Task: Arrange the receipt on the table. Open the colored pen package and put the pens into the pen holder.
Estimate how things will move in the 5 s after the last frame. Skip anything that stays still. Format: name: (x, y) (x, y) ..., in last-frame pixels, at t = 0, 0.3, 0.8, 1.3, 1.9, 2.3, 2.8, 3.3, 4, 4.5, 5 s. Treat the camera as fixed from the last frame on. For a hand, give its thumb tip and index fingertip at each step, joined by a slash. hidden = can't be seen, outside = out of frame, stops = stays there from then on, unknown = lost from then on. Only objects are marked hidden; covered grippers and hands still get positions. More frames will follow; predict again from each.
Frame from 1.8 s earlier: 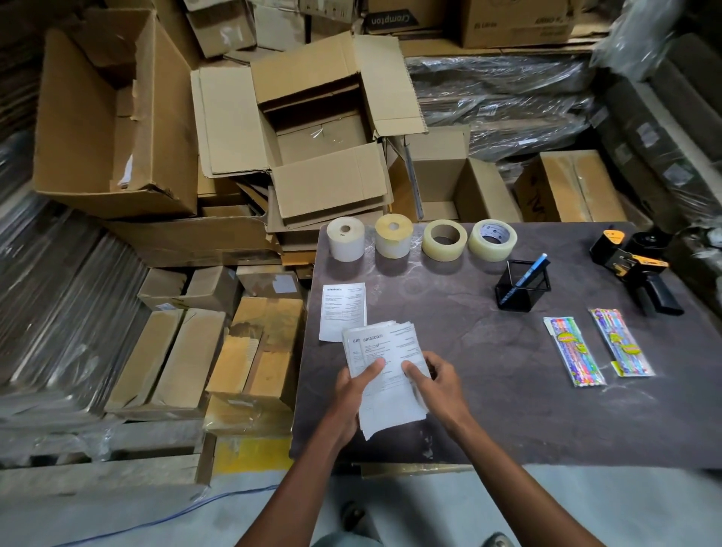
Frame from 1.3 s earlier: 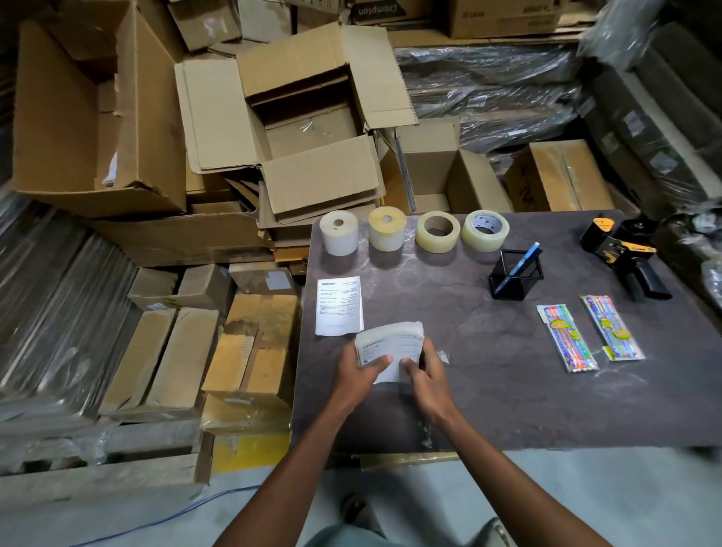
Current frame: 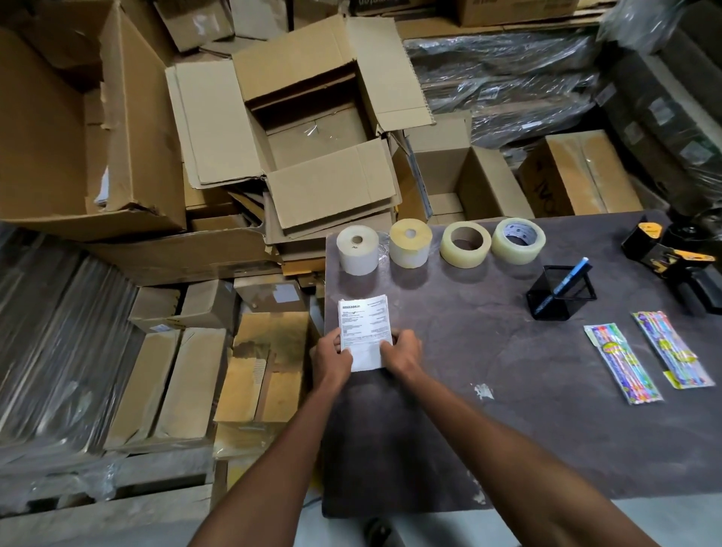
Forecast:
plastic pen package with yellow header: (623, 363) (623, 363) (623, 363) (623, 363) (623, 363) (625, 356) (626, 360) (613, 385) (556, 368) (544, 361) (544, 355)
left hand: (342, 354)/(346, 334) (345, 355)/(342, 336) (343, 355)/(343, 334) (360, 358)/(354, 341) (486, 378)/(491, 371) (588, 384)/(595, 379) (614, 388)/(620, 380) (615, 377)/(592, 371) (566, 367)/(555, 368) (552, 360)/(541, 361) (552, 356)/(546, 355)
right hand: (384, 348)/(378, 345) (384, 344)/(388, 344) (391, 352)/(388, 347) (396, 353)/(392, 364) (530, 376)/(521, 369) (631, 380)/(625, 369) (628, 398)/(635, 367) (642, 410)/(614, 393) (600, 401)/(590, 375) (592, 391)/(585, 375) (585, 385)/(576, 362)

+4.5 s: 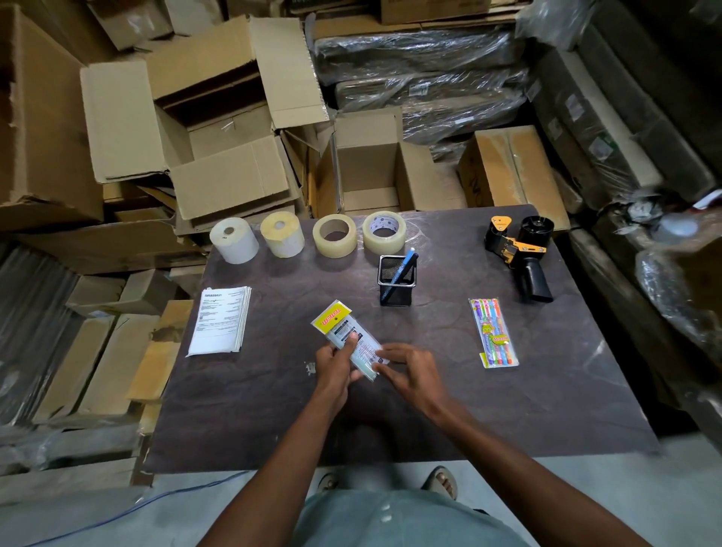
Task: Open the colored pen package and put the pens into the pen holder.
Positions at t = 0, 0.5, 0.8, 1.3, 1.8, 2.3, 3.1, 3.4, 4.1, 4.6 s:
plastic pen package with yellow header: (351, 339) (351, 334) (352, 333) (353, 329) (341, 332) (337, 325) (366, 315) (361, 316) (351, 321) (322, 329)
bunch of colored pens: hidden hidden hidden hidden hidden hidden (378, 350) (382, 360) (384, 362) (404, 344)
left hand: (357, 339)/(357, 340) (357, 335)/(358, 335) (359, 332)/(358, 334) (372, 335)/(362, 332) (363, 330)/(353, 333) (353, 317)/(347, 323) (374, 310)/(378, 309) (363, 303)/(373, 301) (351, 309)/(364, 311) (325, 322)/(332, 323)
right hand: (378, 366)/(380, 353) (375, 361)/(377, 341) (375, 368)/(382, 349) (378, 357)/(384, 356) (378, 369)/(379, 366) (375, 363)/(378, 353) (390, 343)/(379, 347) (388, 339)/(372, 351) (366, 372)/(380, 382) (405, 374)/(411, 378)

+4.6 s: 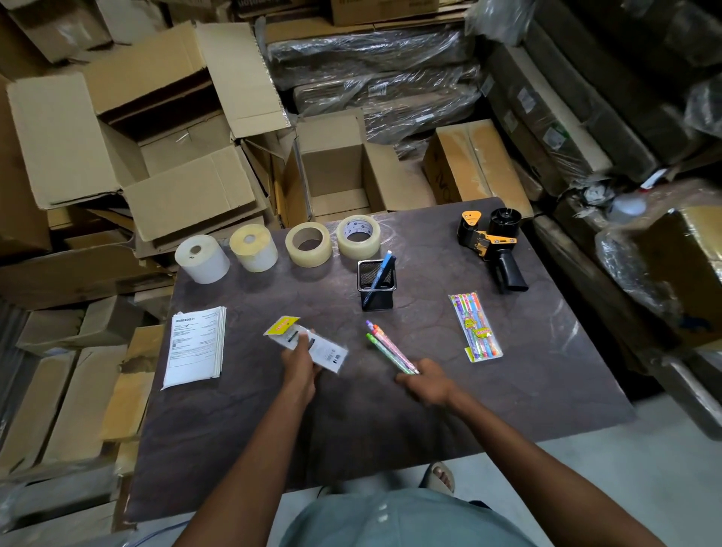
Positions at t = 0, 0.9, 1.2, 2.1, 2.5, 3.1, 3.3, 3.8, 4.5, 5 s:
plastic pen package with yellow header: (307, 344) (348, 365) stops
bunch of colored pens: (391, 348) (392, 347) (395, 325) (418, 322) (423, 284) (384, 258) (381, 259) (379, 272) stops
left hand: (309, 335)/(316, 335) (379, 368)/(384, 349) (392, 348)/(393, 322) (409, 361)/(409, 333) (382, 346)/(392, 317) (362, 332)/(365, 318) (364, 335)/(366, 322) (372, 336)/(374, 326) (400, 363)/(406, 355) (421, 361)/(426, 354)
right hand: (395, 379)/(402, 382) (386, 361)/(396, 349) (376, 326)/(386, 333) (409, 328)/(409, 328) (411, 279)/(412, 299) (371, 261)/(377, 268) (372, 265)/(379, 269) (417, 262)/(412, 274) (457, 341)/(458, 333) (466, 356)/(483, 335)

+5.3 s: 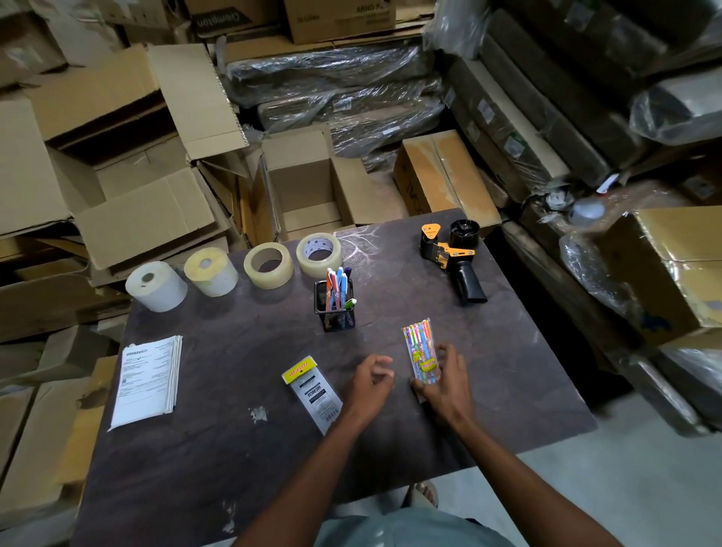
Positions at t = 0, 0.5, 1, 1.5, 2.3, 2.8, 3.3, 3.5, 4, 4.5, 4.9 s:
plastic pen package with yellow header: (423, 355) (387, 373) (381, 379) (371, 391) (351, 397) (351, 392) (356, 389) (356, 390) (365, 382) (374, 361) (373, 355)
bunch of colored pens: (422, 352) hidden hidden hidden hidden hidden hidden hidden hidden hidden (393, 378)
left hand: (394, 376)/(394, 361) (387, 361)/(402, 370) (384, 377)/(393, 368) (380, 372)/(377, 384) (361, 374)/(346, 394) (361, 369)/(350, 380) (376, 390)/(349, 389) (368, 411)/(351, 386) (373, 396)/(370, 357) (368, 371)/(385, 345) (363, 348)/(387, 343)
right hand: (413, 384)/(433, 352) (381, 406)/(380, 362) (393, 361)/(398, 344) (388, 362)/(380, 344) (388, 372)/(388, 380) (385, 375)/(387, 356) (405, 367)/(398, 357) (400, 370)/(393, 370) (391, 354)/(391, 370) (392, 351)/(386, 362) (390, 349)/(382, 362)

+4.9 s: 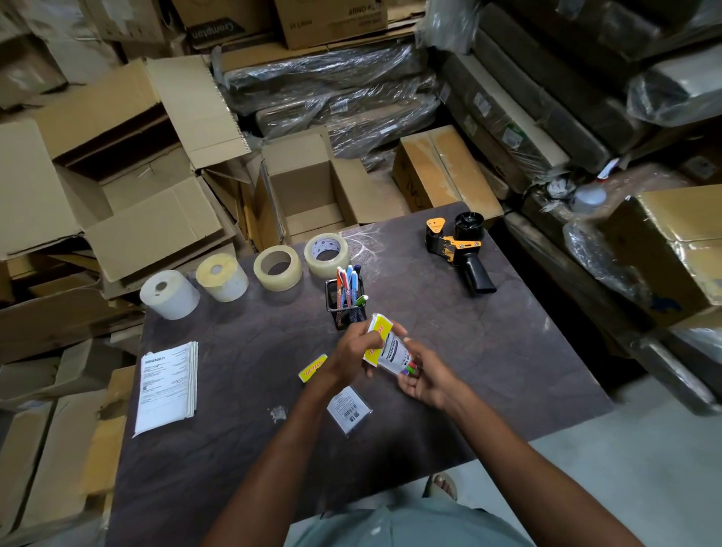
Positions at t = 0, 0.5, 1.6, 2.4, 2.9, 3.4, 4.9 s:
plastic pen package with yellow header: (389, 347) (383, 352) (350, 382) (343, 373) stops
bunch of colored pens: (411, 369) (419, 361) (418, 359) (423, 335) (437, 346) (428, 308) (334, 289)
left hand: (380, 342)/(402, 336) (365, 355)/(382, 334) (371, 363)/(353, 339) (419, 361)/(422, 353) (430, 367)/(433, 349) (401, 339)/(403, 342) (322, 329)/(334, 332)
right hand: (403, 343)/(396, 357) (424, 348)/(415, 358) (433, 319)/(447, 336) (403, 331)/(417, 346) (425, 340)/(427, 349) (421, 286)/(417, 311) (342, 258)/(341, 257)

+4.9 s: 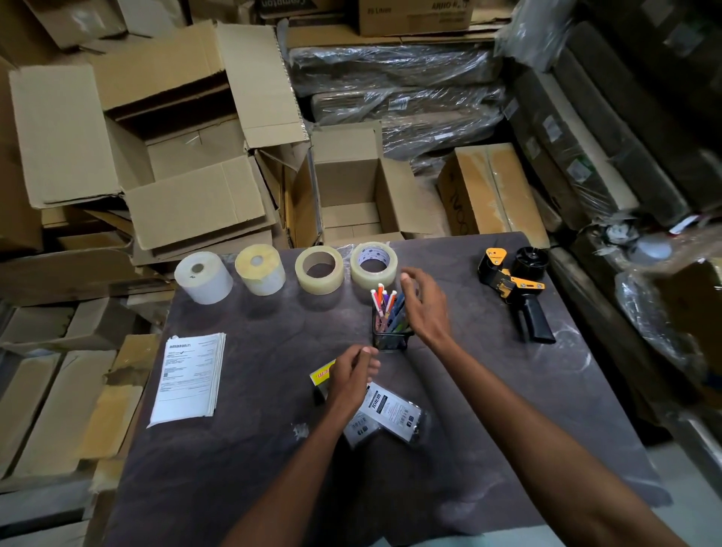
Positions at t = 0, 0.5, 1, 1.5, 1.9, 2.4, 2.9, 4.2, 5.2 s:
plastic pen package with yellow header: (382, 406) (382, 406) (382, 406) (382, 406) (382, 406) (382, 406) (382, 406) (373, 399) (348, 386)
left hand: (365, 351)/(377, 356) (392, 325)/(378, 293) (393, 327)/(380, 287) (408, 316)/(388, 296) (406, 327)/(386, 296) (394, 336)/(375, 296) (381, 310)/(367, 285) (322, 380)/(324, 371) (318, 412)/(321, 383)
right hand: (402, 280)/(398, 277) (413, 290)/(397, 296) (425, 282)/(409, 288) (411, 296)/(411, 288) (407, 299)/(407, 295) (402, 304)/(403, 305) (420, 292)/(420, 294) (379, 426)/(384, 389) (342, 409)/(365, 376)

